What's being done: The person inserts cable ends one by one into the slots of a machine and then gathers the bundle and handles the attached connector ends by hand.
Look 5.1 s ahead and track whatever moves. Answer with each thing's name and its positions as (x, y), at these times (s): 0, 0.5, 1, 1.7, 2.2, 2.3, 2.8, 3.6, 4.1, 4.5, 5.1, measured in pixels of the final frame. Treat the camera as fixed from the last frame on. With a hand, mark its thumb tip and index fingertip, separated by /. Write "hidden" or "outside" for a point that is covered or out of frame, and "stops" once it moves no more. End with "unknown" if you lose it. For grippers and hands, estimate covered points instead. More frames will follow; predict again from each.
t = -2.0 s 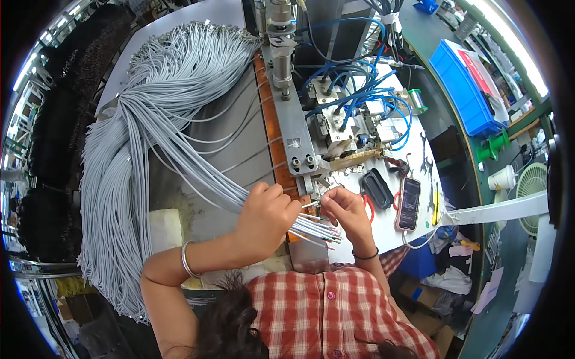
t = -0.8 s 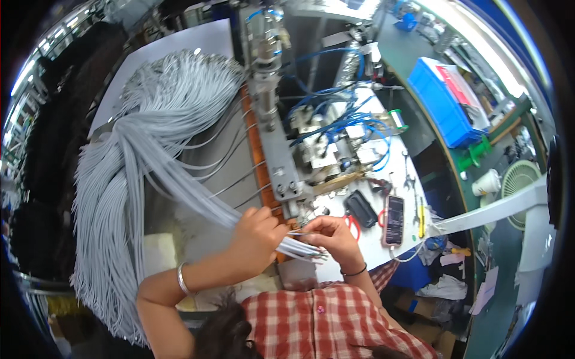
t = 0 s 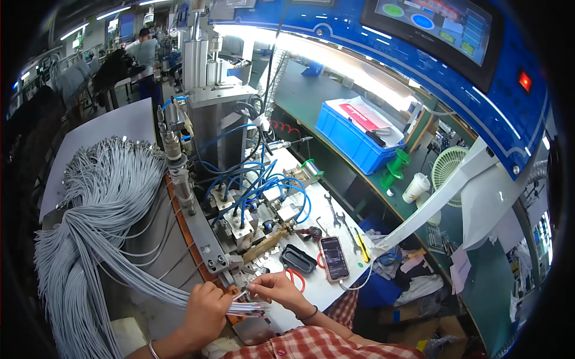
left hand: (224, 308)/(228, 306) (225, 307)/(230, 293) (223, 313)/(228, 304) (228, 311)/(231, 308) (227, 306)/(231, 301) (225, 306)/(230, 301) (224, 310)/(227, 307) (222, 310)/(226, 302) (223, 310)/(225, 303) (222, 311)/(224, 305) (227, 311)/(230, 306)

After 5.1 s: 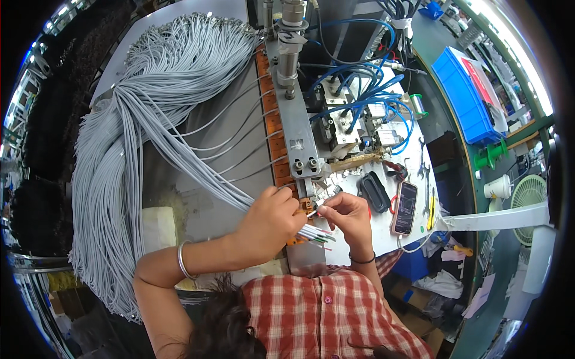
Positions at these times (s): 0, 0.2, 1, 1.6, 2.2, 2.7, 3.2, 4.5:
left hand: (286, 226)/(293, 222) (281, 221)/(290, 214) (280, 224)/(293, 216) (284, 222)/(290, 220) (280, 223)/(288, 220) (276, 227)/(279, 228) (274, 234)/(275, 235) (264, 231)/(268, 232)
right hand: (322, 207)/(323, 208) (318, 206)/(319, 208) (321, 209)/(319, 204) (322, 210)/(322, 206) (319, 207)/(318, 212) (332, 205)/(333, 197) (395, 205)/(425, 197) (366, 241)/(370, 234)

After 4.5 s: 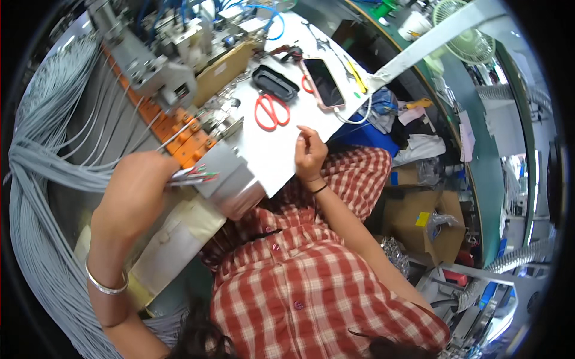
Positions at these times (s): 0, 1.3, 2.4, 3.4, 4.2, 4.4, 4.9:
bundle of gray cables: (67, 173) (64, 178) (75, 179) (76, 179) (74, 172) (76, 174) (77, 180)
left hand: (164, 184)/(168, 182) (164, 155)/(165, 141) (175, 157)/(177, 145) (172, 165)/(174, 158) (171, 163)/(170, 149) (176, 164)/(176, 153) (174, 168)/(175, 154)
right hand: (303, 136)/(301, 127) (223, 114)/(218, 108) (210, 119)/(212, 120) (210, 125)/(214, 129) (206, 128)/(202, 130) (210, 120)/(211, 119) (209, 125)/(216, 129)

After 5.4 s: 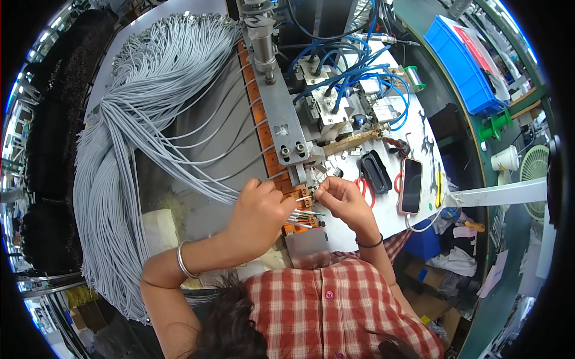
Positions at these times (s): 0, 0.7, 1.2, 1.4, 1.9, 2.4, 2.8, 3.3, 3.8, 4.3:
bundle of gray cables: (184, 176) (183, 172) (187, 173) (184, 176) (184, 176) (183, 176) (183, 174) (186, 176) (176, 173) (177, 166)
left hand: (275, 216)/(283, 212) (276, 213)/(289, 205) (279, 217)/(291, 211) (276, 212)/(287, 205) (281, 213)/(290, 205) (278, 215)/(288, 205) (277, 219)/(287, 210) (279, 213)/(289, 209) (255, 212)/(260, 209) (274, 214)/(278, 212)

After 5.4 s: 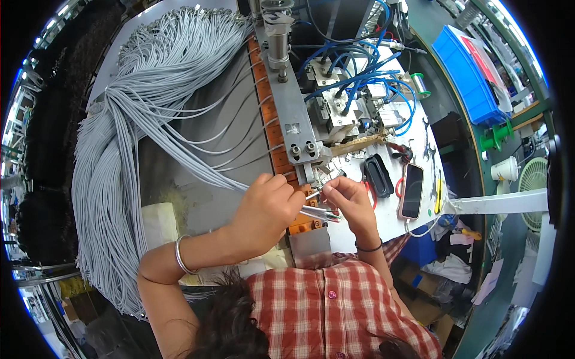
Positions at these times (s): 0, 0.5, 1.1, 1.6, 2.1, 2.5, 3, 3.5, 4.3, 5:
right hand: (324, 190)/(325, 195) (327, 190)/(327, 196) (321, 189)/(321, 190) (321, 194)/(320, 191) (324, 192)/(323, 188) (326, 207)/(324, 205) (320, 191)/(321, 193) (320, 196)/(319, 189) (327, 198)/(326, 197) (320, 194)/(323, 199)

